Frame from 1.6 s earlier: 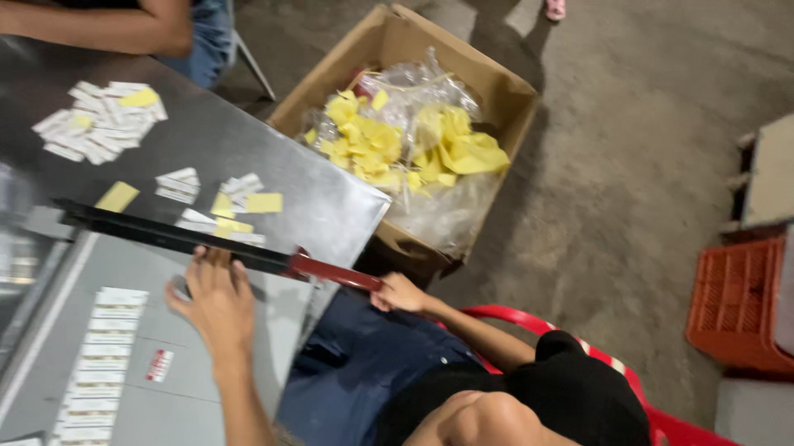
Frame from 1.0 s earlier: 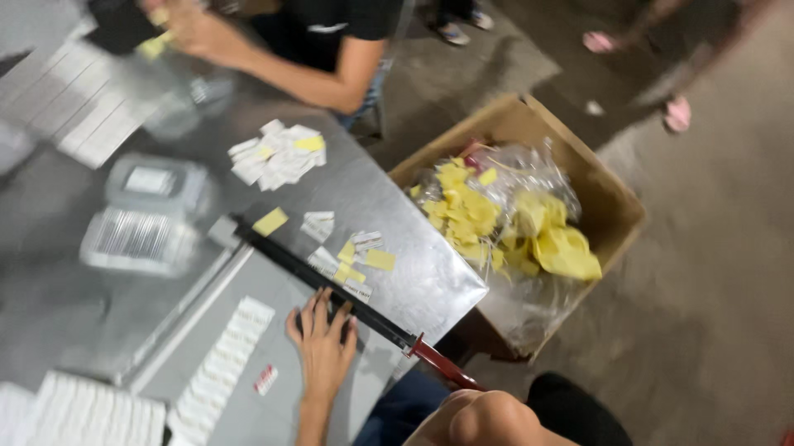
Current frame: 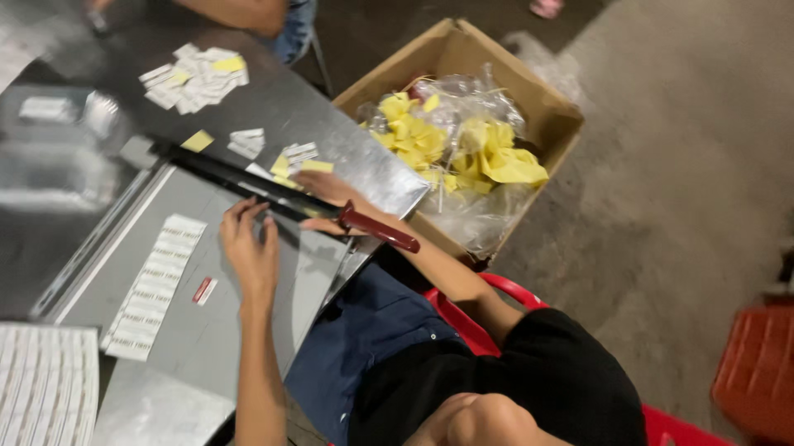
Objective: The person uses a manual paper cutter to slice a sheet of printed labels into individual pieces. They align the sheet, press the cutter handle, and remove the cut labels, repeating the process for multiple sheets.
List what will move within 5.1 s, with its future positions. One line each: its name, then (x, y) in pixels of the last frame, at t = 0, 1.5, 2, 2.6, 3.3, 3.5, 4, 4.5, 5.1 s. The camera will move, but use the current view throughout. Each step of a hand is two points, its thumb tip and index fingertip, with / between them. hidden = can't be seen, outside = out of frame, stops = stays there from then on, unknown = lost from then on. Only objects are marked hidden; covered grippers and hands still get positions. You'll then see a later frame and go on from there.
paper cutter blade arm with red handle: (288, 198) (288, 198) (288, 198) (288, 198) (251, 193) (246, 198) (253, 201) stops
strip of printed labels: (156, 285) (149, 274) (145, 285) (96, 289) (170, 253) (170, 254) (163, 254) (167, 253) (170, 253)
small pile of cut white and yellow labels: (301, 160) (294, 150) (281, 153) (253, 168) stops
left hand: (270, 221)/(265, 205) (200, 236)/(159, 226) (182, 245)/(156, 234) (173, 228)/(143, 219) (237, 213)/(227, 206) (241, 214)/(228, 204) stops
right hand: (300, 229)/(294, 181) (260, 209)/(245, 174) (286, 178)/(279, 167) (285, 225)/(271, 189) (308, 231)/(276, 192) (307, 235)/(269, 196) (311, 236)/(274, 196) (313, 236)/(278, 198) (317, 237)/(281, 200)

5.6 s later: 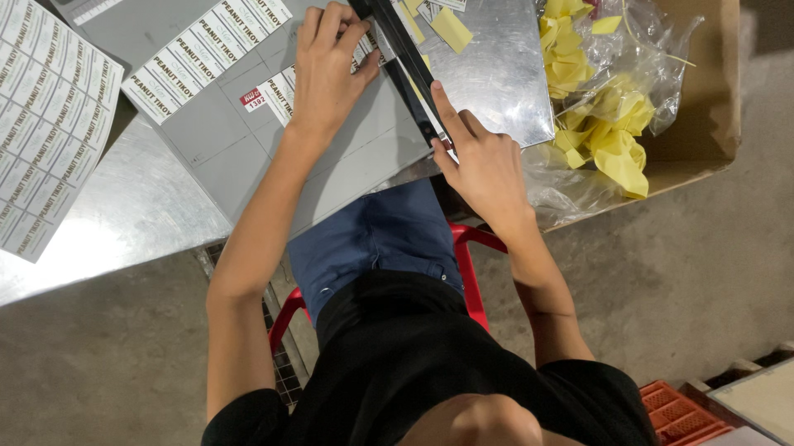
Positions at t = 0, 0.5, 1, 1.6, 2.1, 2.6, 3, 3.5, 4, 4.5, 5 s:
paper cutter blade arm with red handle: (413, 59) (415, 62) (419, 59) (426, 68) (426, 68) (421, 75) (422, 76) (422, 80) stops
right hand: (437, 141)/(440, 80) (438, 144)/(440, 84) (440, 139)/(451, 76) (415, 57)/(421, 40) (467, 100)/(463, 69) (455, 156)/(452, 98) (452, 157)/(450, 103) (451, 159)/(448, 106) stops

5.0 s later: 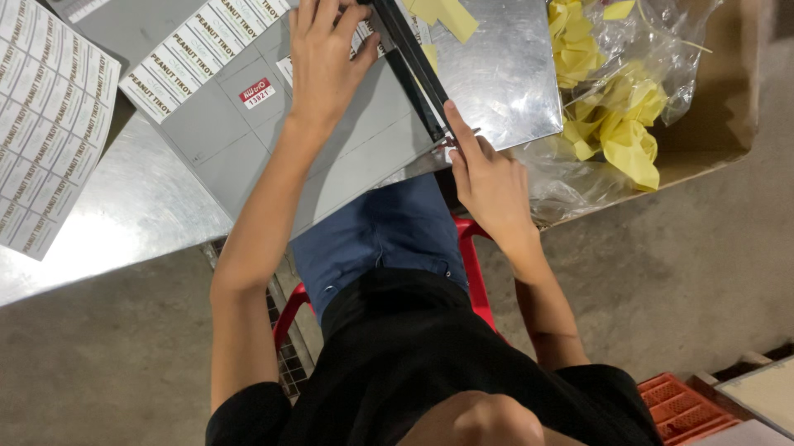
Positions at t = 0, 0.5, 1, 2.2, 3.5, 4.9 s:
strip of printed labels: (333, 55) (339, 50) (349, 49) (352, 48) (360, 46) (351, 42)
right hand: (454, 156)/(452, 106) (465, 145)/(474, 82) (460, 147)/(465, 92) (459, 151)/(462, 96) (452, 162)/(456, 111) (454, 145)/(461, 89)

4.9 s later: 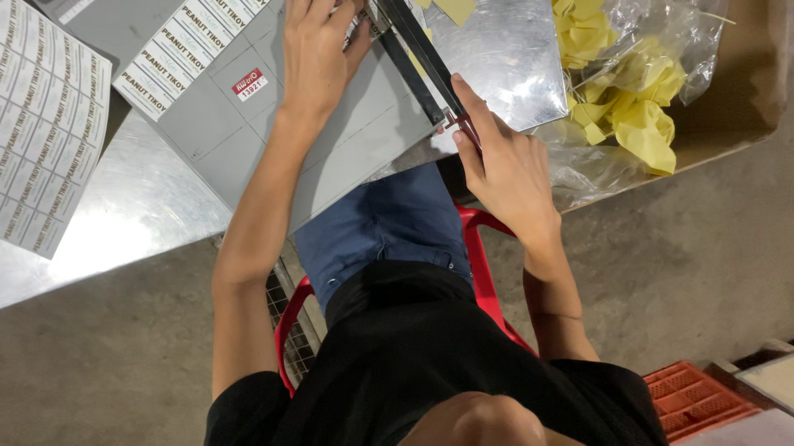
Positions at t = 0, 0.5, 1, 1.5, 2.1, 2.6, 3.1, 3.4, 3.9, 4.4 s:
paper cutter blade arm with red handle: (429, 62) (430, 63) (430, 63) (423, 42) (421, 47) (424, 47) (420, 45) (424, 32) (436, 33) (431, 42)
strip of printed labels: (347, 32) (351, 32) (352, 24) (353, 22) (354, 26) (356, 25) (356, 27) (360, 18) (367, 6) (367, 13)
small pile of cut white and yellow labels: (452, 7) (452, 7) (452, 7) (452, 7) (452, 7) (452, 7) (452, 7) (452, 7) outside outside
right hand: (458, 132)/(461, 72) outside unknown

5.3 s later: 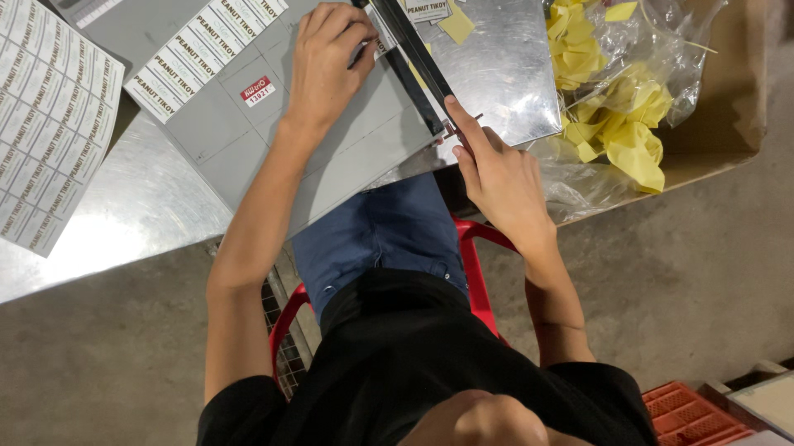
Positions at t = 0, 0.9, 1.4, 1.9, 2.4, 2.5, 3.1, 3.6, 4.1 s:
paper cutter blade arm with red handle: (428, 69) (428, 67) (428, 67) (428, 67) (428, 67) (428, 67) (427, 57) (429, 57) (423, 45)
strip of printed labels: (371, 40) (366, 48) (370, 48) (384, 49) (370, 36) (366, 34) (369, 31) (365, 28) (361, 35)
left hand: (369, 49)/(369, 39) (374, 51)/(373, 40) (368, 56)/(366, 38) (385, 60)/(387, 43) (366, 48)/(368, 32) (366, 47)/(366, 32) (367, 50)/(360, 5) (365, 46)/outside (376, 45)/outside
right hand: (457, 150)/(453, 97) outside outside/(374, 0) outside (412, 33)/outside (415, 56)/outside (442, 119)/(456, 62) (444, 122)/(455, 62) outside

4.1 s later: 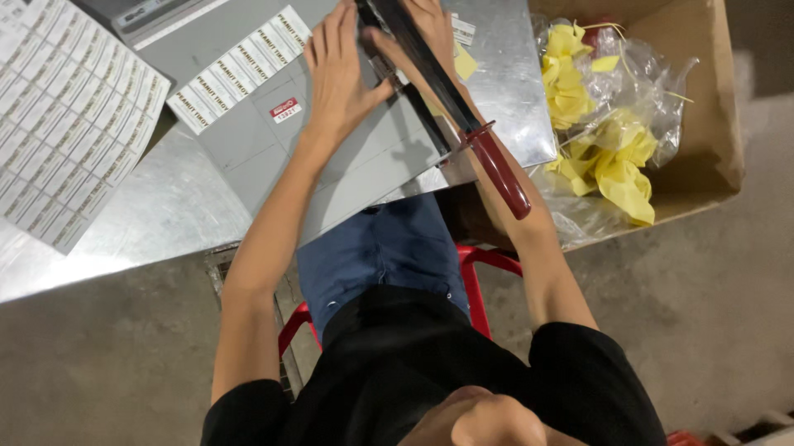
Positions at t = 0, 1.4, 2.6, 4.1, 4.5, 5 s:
paper cutter blade arm with red handle: (437, 79) (437, 90) (436, 93) (432, 63) stops
strip of printed labels: (241, 69) (241, 69) (241, 69) (241, 69) (247, 73) (282, 72)
small pile of cut white and yellow labels: (462, 43) (462, 43) (462, 43) (442, 35) (457, 42) (460, 18)
left hand: (394, 78)/(351, 3) (392, 81)/(388, 57) (388, 80)/(389, 57) (372, 49)/(373, 42) (307, 83)/(307, 69) (300, 96)/(282, 58)
right hand: (366, 20)/outside (469, 168)/(467, 120) (465, 171)/(465, 126) (423, 83)/(451, 19) (408, 41)/(411, 15) (464, 8)/outside

